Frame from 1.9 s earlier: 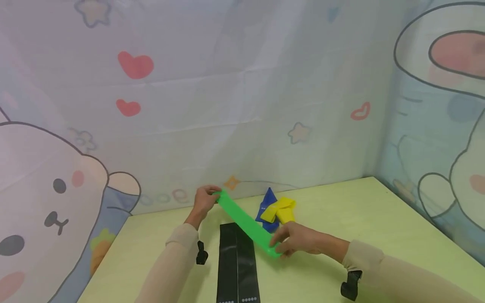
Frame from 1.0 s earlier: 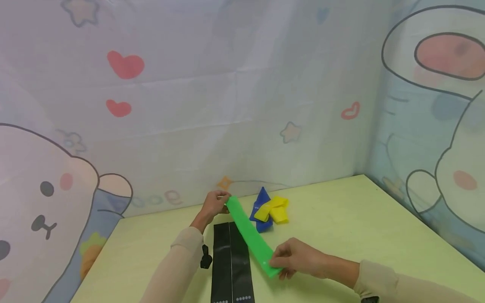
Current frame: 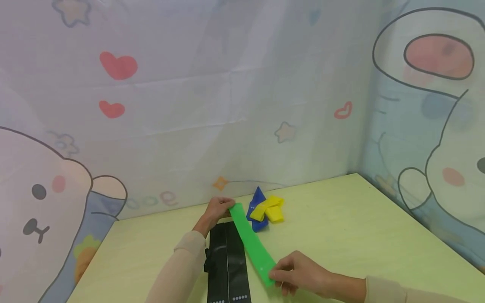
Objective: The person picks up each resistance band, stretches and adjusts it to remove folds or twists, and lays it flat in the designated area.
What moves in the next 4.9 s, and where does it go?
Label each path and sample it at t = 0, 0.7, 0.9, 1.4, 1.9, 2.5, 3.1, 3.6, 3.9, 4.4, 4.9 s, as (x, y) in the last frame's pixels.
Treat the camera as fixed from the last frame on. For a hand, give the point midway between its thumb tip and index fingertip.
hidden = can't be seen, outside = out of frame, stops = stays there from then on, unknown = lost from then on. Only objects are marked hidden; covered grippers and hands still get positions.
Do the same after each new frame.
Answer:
green resistance band: (252, 244) (257, 251) (257, 253) (260, 256) (259, 255) (256, 260) stops
left hand: (234, 198) (238, 204) (241, 205) (246, 209) (244, 209) (243, 211) stops
right hand: (267, 270) (270, 282) (271, 285) (273, 291) (270, 296) (267, 299) stops

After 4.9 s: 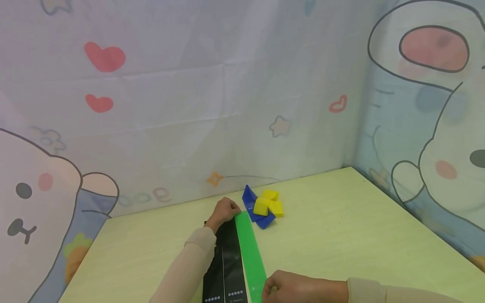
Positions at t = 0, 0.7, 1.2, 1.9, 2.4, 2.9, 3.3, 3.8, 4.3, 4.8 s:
left hand: (238, 208) (239, 208) (239, 205) (242, 197) (251, 194) (254, 195) (250, 197) (245, 198) (252, 215) (252, 209)
right hand: (262, 293) (262, 294) (260, 291) (261, 230) (269, 193) (276, 184) (272, 193) (264, 208) (264, 212) (267, 208)

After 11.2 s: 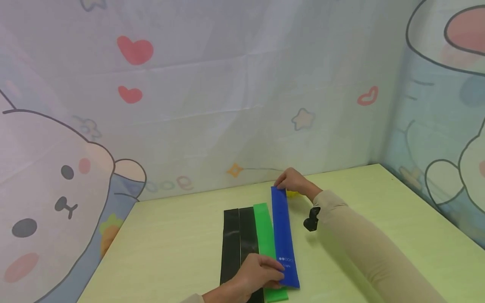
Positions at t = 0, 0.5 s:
left hand: (279, 267) (284, 276)

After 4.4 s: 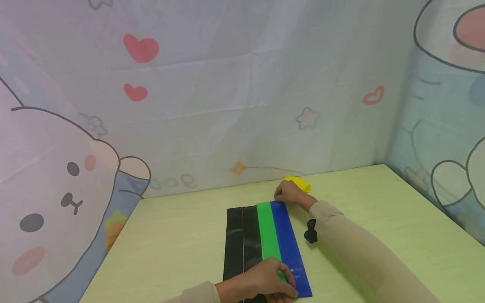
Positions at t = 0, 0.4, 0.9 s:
yellow resistance band: (299, 183) (299, 183) (291, 188)
left hand: (291, 284) (289, 266) (284, 239)
right hand: (272, 195) (274, 188) (283, 179)

